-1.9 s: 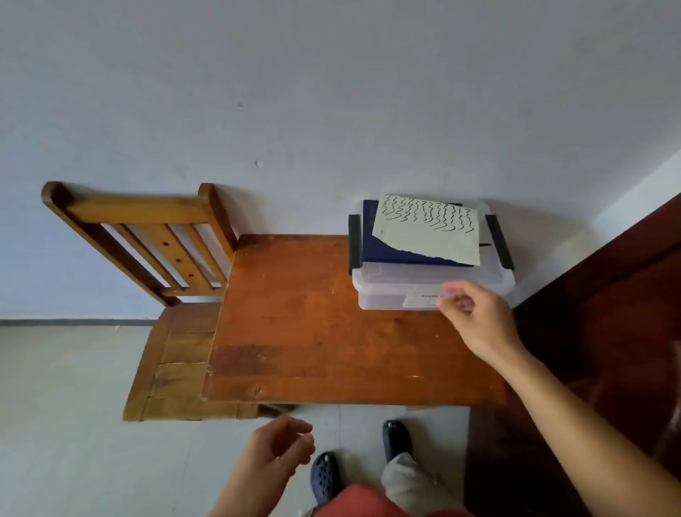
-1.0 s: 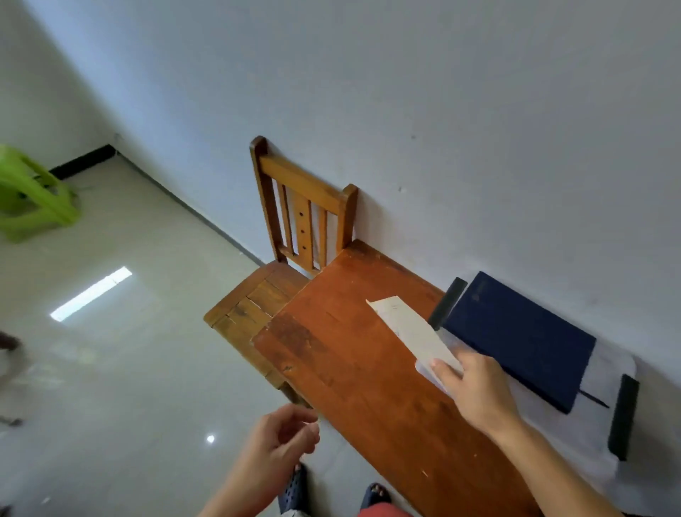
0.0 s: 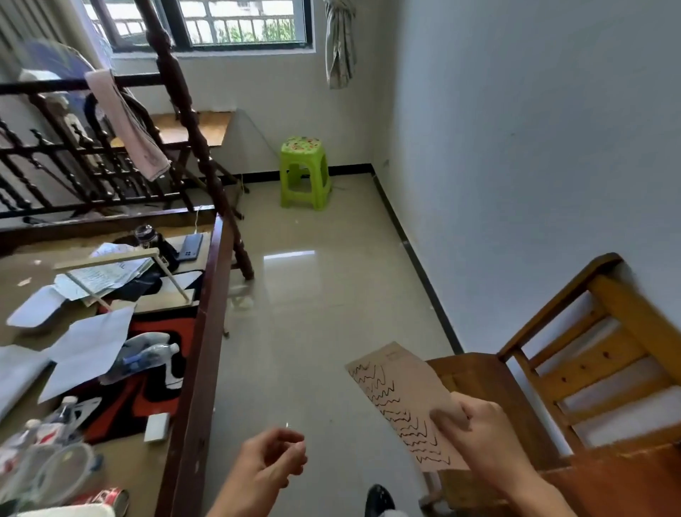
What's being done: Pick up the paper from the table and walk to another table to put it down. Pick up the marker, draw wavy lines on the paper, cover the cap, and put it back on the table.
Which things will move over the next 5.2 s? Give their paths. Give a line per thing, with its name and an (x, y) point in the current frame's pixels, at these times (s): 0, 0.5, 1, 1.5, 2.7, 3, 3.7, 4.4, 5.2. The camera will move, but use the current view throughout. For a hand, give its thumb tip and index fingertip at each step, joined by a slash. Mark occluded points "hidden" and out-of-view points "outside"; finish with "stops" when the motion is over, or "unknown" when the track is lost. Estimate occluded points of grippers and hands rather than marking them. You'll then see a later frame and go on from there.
paper with wavy lines: (410, 405) (364, 245) (325, 169) (304, 122) (251, 78) (231, 70) (208, 78) (206, 103) (206, 115)
left hand: (306, 449)/(305, 447) (298, 283)/(298, 282) (281, 182)/(279, 187) (268, 130)/(267, 135) (230, 72)/(229, 78) (218, 65)/(217, 80) (197, 76)/(198, 80) (216, 109)/(215, 109) (224, 126)/(220, 131)
right hand: (428, 405)/(439, 425) (372, 249)/(379, 261) (333, 175)/(338, 179) (311, 126)/(313, 128) (257, 79)/(261, 77) (235, 72)/(240, 69) (211, 77)/(215, 76) (209, 101)/(208, 103) (215, 111)/(208, 110)

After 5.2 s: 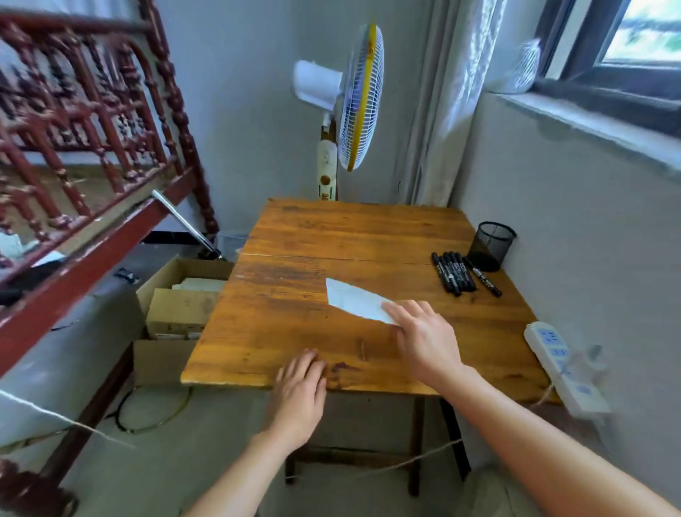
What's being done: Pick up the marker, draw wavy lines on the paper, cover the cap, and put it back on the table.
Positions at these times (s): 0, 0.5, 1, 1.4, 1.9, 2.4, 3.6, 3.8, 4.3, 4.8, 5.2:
paper with wavy lines: (364, 303) (381, 333) stops
black marker: (438, 271) (438, 271) (438, 271) (433, 272) (390, 340) (377, 400) (365, 339) (366, 339) (367, 352) (387, 351) (389, 366)
left hand: (324, 375)/(325, 366) (332, 341)/(330, 330) (354, 346)/(345, 327) (352, 346)/(345, 325) (360, 355)/(349, 320) (371, 385)/(354, 392) (332, 362)/(335, 353) (332, 362)/(335, 353) (332, 361)/(337, 351) (328, 350)/(326, 355) (350, 353)/(334, 370)
right hand: (402, 325)/(384, 302) (381, 361)/(383, 335) (446, 281)/(452, 272) (441, 281)/(448, 286) (415, 331)/(417, 350) (397, 401)/(421, 427) (365, 339)/(364, 335) (365, 339)/(365, 336) (367, 352)/(367, 346) (388, 351)/(386, 350) (394, 367)/(399, 367)

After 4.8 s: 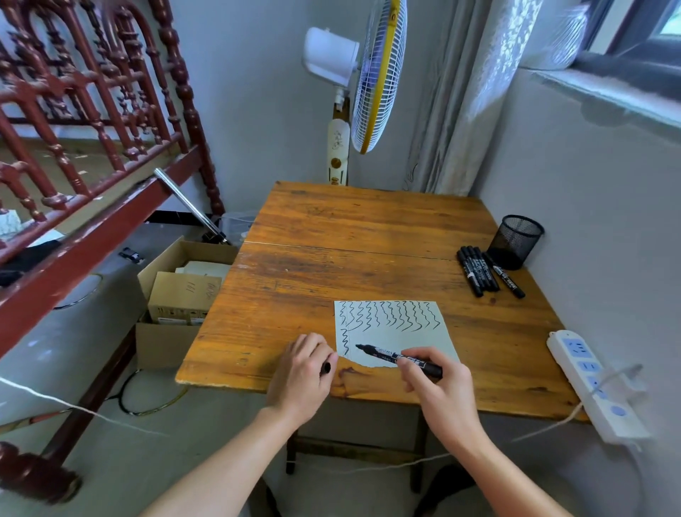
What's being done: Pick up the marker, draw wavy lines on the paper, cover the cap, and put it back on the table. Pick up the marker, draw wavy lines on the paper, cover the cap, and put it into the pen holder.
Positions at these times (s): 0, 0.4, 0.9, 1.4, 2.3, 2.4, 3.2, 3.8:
black marker: (401, 360) (405, 382) (422, 396) (431, 390) (520, 230) (519, 229) (517, 237) (517, 237)
black marker: (469, 274) (469, 274) (469, 274) (469, 274) (469, 274) (469, 274) (457, 268) (393, 399)
left hand: (335, 355)/(332, 358) (359, 361)/(342, 383) (391, 383)/(380, 390) (403, 378)/(394, 377) (367, 354)/(339, 325) (369, 354)/(339, 325) (368, 350)/(340, 322) (374, 400)/(373, 388)
right hand: (402, 361)/(400, 359) (412, 388)/(418, 389) (433, 409)/(432, 402) (453, 390)/(449, 398) (522, 226)/(523, 228) (518, 229)/(523, 228) (464, 273)/(466, 282) (415, 389)/(414, 428)

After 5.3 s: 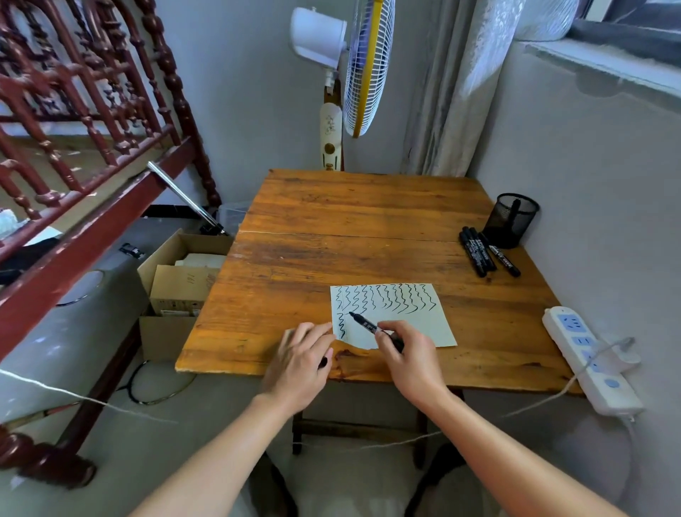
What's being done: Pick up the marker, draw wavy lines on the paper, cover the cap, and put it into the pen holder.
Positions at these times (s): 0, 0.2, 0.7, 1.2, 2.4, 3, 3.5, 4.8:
black marker: (375, 329) (372, 332) (374, 340) (381, 352) (401, 391) (408, 381) (540, 231) (510, 209)
left hand: (329, 351)/(334, 335) (330, 349)/(336, 338) (329, 350)/(335, 338) (328, 350)/(336, 337) (380, 379)/(367, 379) (389, 367)/(378, 369) (365, 335)/(330, 310) (363, 337)/(328, 315)
right hand: (380, 328)/(378, 320) (375, 330)/(374, 324) (377, 339)/(377, 330) (383, 350)/(382, 343) (415, 410)/(404, 390) (432, 387)/(423, 394) (539, 230)/(531, 229) (476, 236)/(486, 227)

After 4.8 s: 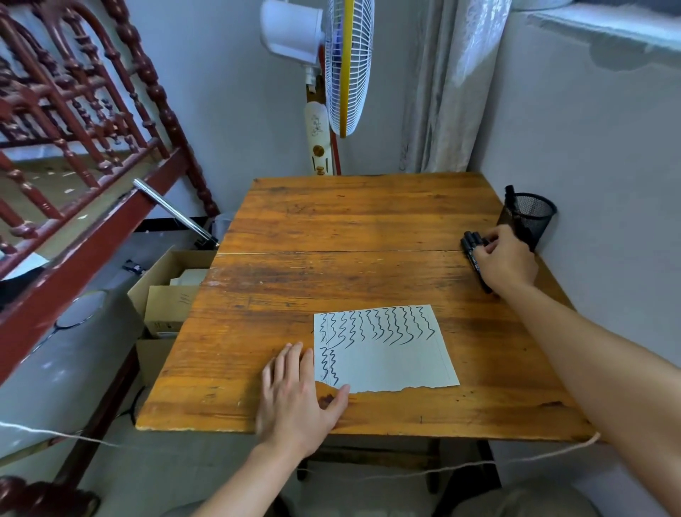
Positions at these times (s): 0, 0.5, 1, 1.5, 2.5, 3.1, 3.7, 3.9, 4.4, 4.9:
black marker: (475, 263) (463, 262) (395, 435) (354, 514) (368, 379) (358, 401) (363, 425) (366, 423) (373, 488) outside
left hand: (346, 381)/(309, 351) (347, 382)/(311, 350) (355, 423)/(348, 383) (353, 465)/(333, 478) (316, 392)/(315, 381) (312, 394)/(314, 384) (312, 395)/(315, 383) (313, 389)/(316, 376) (342, 412)/(321, 436) (349, 449)/(330, 476)
right hand: (478, 247)/(489, 235) (468, 274)/(479, 279) (418, 426)/(420, 451) outside (377, 372)/(376, 357) (368, 389)/(368, 375) (373, 408)/(370, 396) (382, 406)/(375, 400) (393, 462)/(382, 465) (412, 510)/(400, 508)

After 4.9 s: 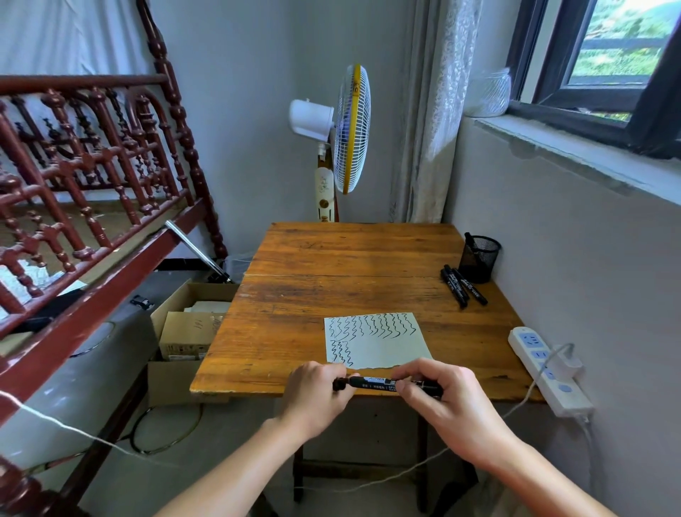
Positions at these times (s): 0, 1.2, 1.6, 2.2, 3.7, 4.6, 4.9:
black marker: (385, 385) (418, 334) (498, 233) (485, 237) (490, 249) stops
black marker: (453, 289) (453, 289) (453, 289) (453, 289) (372, 412) (412, 363) (383, 351)
left hand: (357, 378)/(346, 392) (369, 355)/(353, 343) (365, 355)/(327, 323) (366, 354)/(328, 324) (363, 396)/(349, 411) (327, 366)/(322, 367) (329, 367)/(328, 364)
right hand: (397, 382)/(390, 381) (440, 339)/(430, 342) (508, 233)/(510, 230) (488, 242)/(494, 242) (384, 391)/(386, 424) (413, 364)/(410, 363) (382, 347)/(383, 348)

